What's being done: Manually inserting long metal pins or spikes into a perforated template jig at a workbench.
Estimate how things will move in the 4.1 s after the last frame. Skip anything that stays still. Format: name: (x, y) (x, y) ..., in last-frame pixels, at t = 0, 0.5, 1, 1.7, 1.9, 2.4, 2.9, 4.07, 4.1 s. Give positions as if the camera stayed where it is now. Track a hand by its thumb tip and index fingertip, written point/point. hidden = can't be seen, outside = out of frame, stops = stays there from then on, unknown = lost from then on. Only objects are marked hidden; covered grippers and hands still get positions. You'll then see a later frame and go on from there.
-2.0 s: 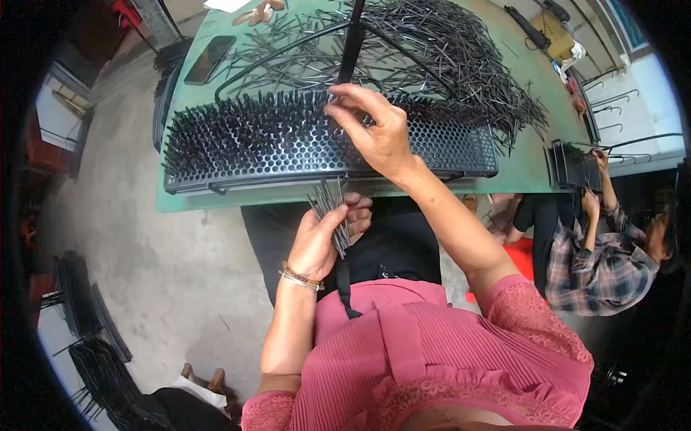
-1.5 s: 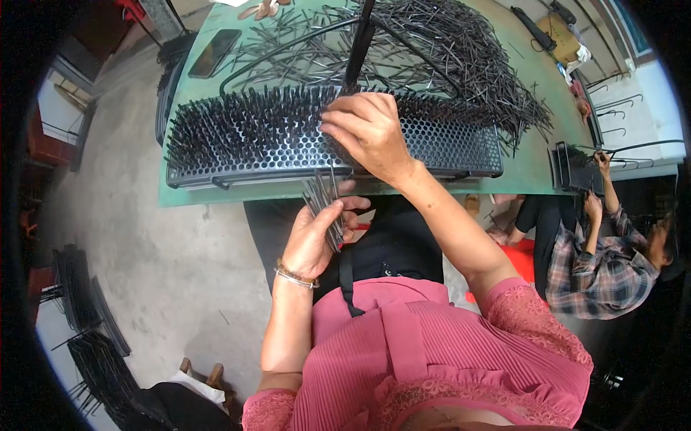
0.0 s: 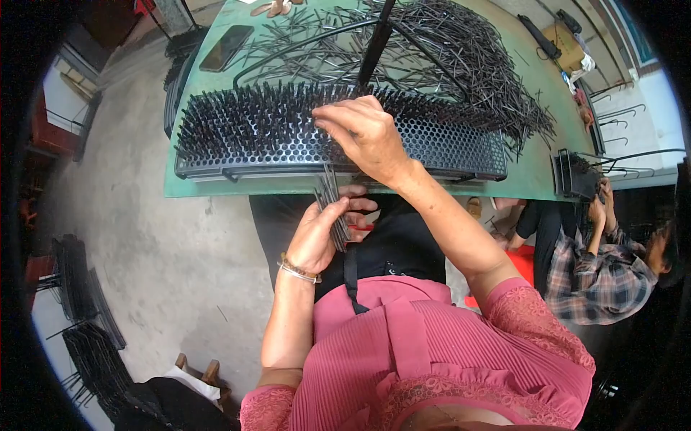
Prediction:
bundle of long metal pins: (333, 208) (322, 207) (300, 218) (305, 215) (309, 221) (309, 219) (312, 219) (312, 211) (312, 211)
left hand: (346, 197)/(359, 190) (336, 198)/(350, 187) (309, 201)/(323, 186) (310, 206)/(321, 194) (316, 218)/(324, 205) (314, 212)/(324, 198) (314, 214)/(327, 198) (311, 209)/(327, 195) (309, 208)/(325, 193)
right hand: (322, 127)/(320, 114) (321, 131)/(322, 118) (305, 135)/(301, 127) (296, 110)/(299, 95) (295, 114)/(299, 100) (292, 118)/(298, 103) (287, 141)/(278, 128) (307, 163)/(308, 166) (306, 157)/(306, 160)

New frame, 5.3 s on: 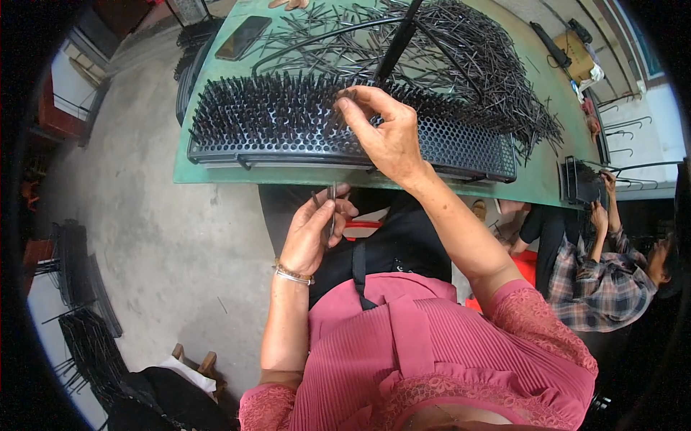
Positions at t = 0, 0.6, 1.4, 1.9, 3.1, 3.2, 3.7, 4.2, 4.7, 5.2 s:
bundle of long metal pins: (330, 209) (331, 209) (332, 209) (332, 211) (324, 206) (322, 204) (321, 205) (323, 183) (342, 115) (330, 118)
left hand: (332, 199)/(345, 190) (332, 199)/(345, 190) (333, 199)/(346, 189) (331, 198)/(343, 189) (324, 194)/(338, 184) (321, 195)/(335, 185) (317, 191)/(331, 177) (327, 197)/(341, 186) (343, 199)/(345, 181) (348, 204)/(351, 189)
right hand: (344, 108)/(346, 94) (337, 117)/(338, 101) (335, 119)/(326, 97) (334, 125)/(322, 112) (306, 133)/(287, 120) (306, 124)/(288, 111) (296, 136)/(275, 125) (319, 186)/(321, 174) (343, 108)/(341, 101) (328, 114)/(330, 104)

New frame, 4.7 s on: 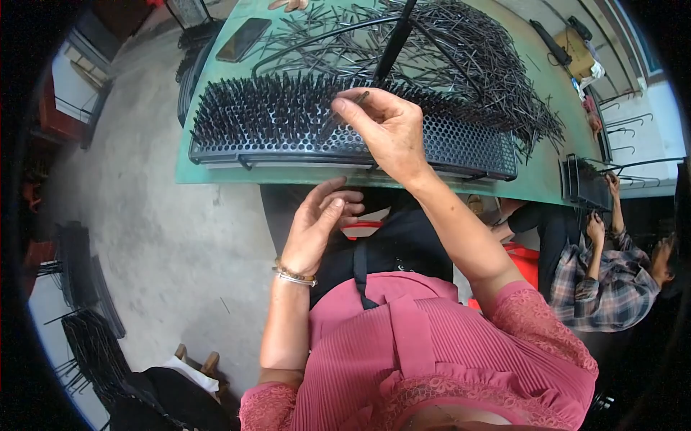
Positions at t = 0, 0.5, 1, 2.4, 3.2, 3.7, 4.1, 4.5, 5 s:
bundle of long metal pins: (340, 114) (329, 118) (318, 127) hidden hidden hidden hidden hidden hidden
left hand: (342, 198)/(345, 181) (348, 203)/(351, 188) (346, 203)/(351, 191) (332, 205)/(336, 192) (485, 72)/(480, 54) (457, 85)/(449, 53) (442, 90)/(450, 65) (448, 106)/(450, 74) (446, 103)/(445, 84)
right hand: (341, 107)/(339, 101) (326, 113)/(328, 104) (318, 128)/(319, 115) (310, 141)/(310, 125) (396, 215)/(396, 206) (396, 213)/(394, 207) (389, 214)/(385, 207) stops

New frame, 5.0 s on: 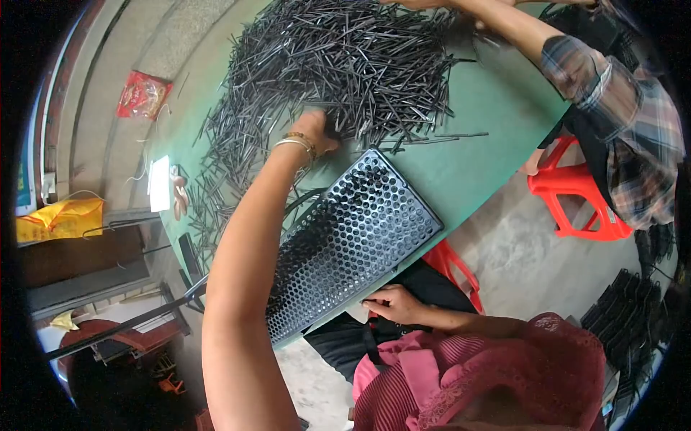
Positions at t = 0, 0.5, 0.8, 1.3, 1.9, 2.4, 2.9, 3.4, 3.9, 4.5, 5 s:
thick bundle of long metal pins: (322, 110) (293, 96) (277, 82) (288, 79) (248, 164) (326, 340) (341, 328) (341, 325) (333, 333) stops
left hand: (336, 150)/(320, 127) (300, 122)/(290, 114) (305, 81)/(289, 75) (281, 55)/(286, 62) (262, 147)/(270, 161) (348, 335)/(348, 325) (349, 326)/(355, 321) (343, 320)/(353, 315) (329, 325)/(343, 323) (340, 327)/(347, 317) (319, 323)/(338, 320)
right hand: (366, 307)/(362, 299) (367, 306)/(362, 298) (366, 305)/(359, 298) (369, 302)/(361, 295) (408, 342)/(398, 335) (303, 353)/(308, 326) (261, 274)/(273, 266) (260, 282)/(258, 275) (271, 286)/(267, 277) (272, 280)/(244, 271) (273, 279)/(250, 277)

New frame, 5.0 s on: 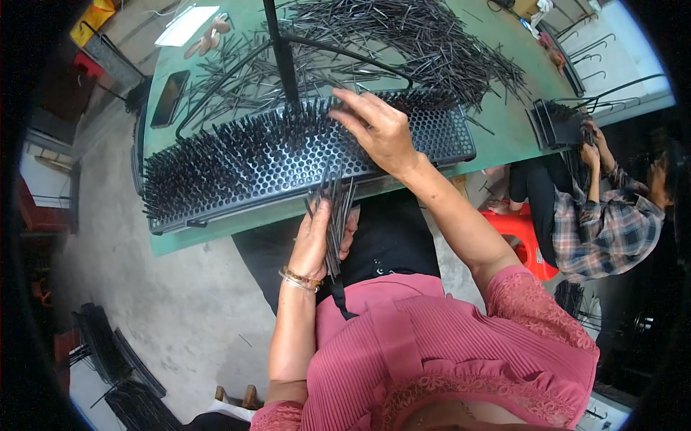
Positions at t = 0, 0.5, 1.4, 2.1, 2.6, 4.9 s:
thick bundle of long metal pins: (336, 222) (335, 220) (339, 221) (331, 224) (328, 227) (313, 234)
left hand: (326, 200)/(342, 209) (319, 203)/(336, 191) (350, 208)/(358, 203) (347, 214)/(349, 207) (344, 216)/(343, 210) (324, 224)/(327, 215)
right hand: (338, 114)/(338, 89) (331, 160)/(329, 152) (345, 110)/(342, 101) (344, 116)/(346, 104) (339, 128)/(339, 112) (267, 149)/(266, 135)

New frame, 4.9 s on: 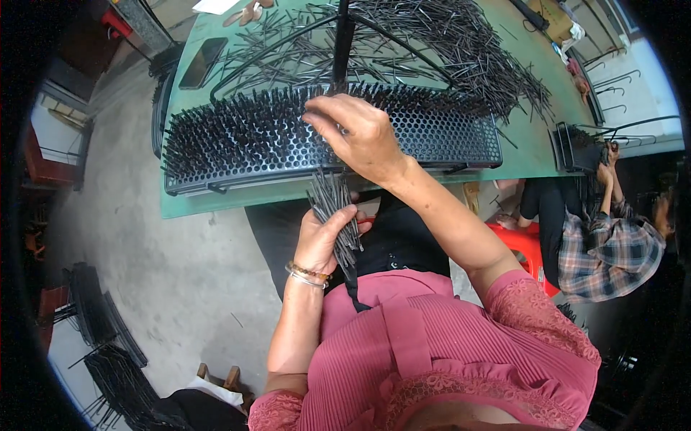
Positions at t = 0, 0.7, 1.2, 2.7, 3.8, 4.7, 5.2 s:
thick bundle of long metal pins: (338, 215) (335, 216) (328, 215) (333, 216) (332, 216) (314, 219) (312, 214)
left hand: (352, 206)/(355, 198) (348, 204)/(353, 198) (340, 199)/(345, 190) (344, 203)/(349, 190) (344, 203)/(352, 195) (320, 201)/(328, 193) (324, 204)/(334, 194)
right hand: (312, 120)/(314, 106) (306, 124)/(310, 117) (335, 152)/(337, 142) (334, 101)/(334, 95) (330, 133)/(331, 122) (312, 108)/(310, 103) (284, 133)/(285, 123)

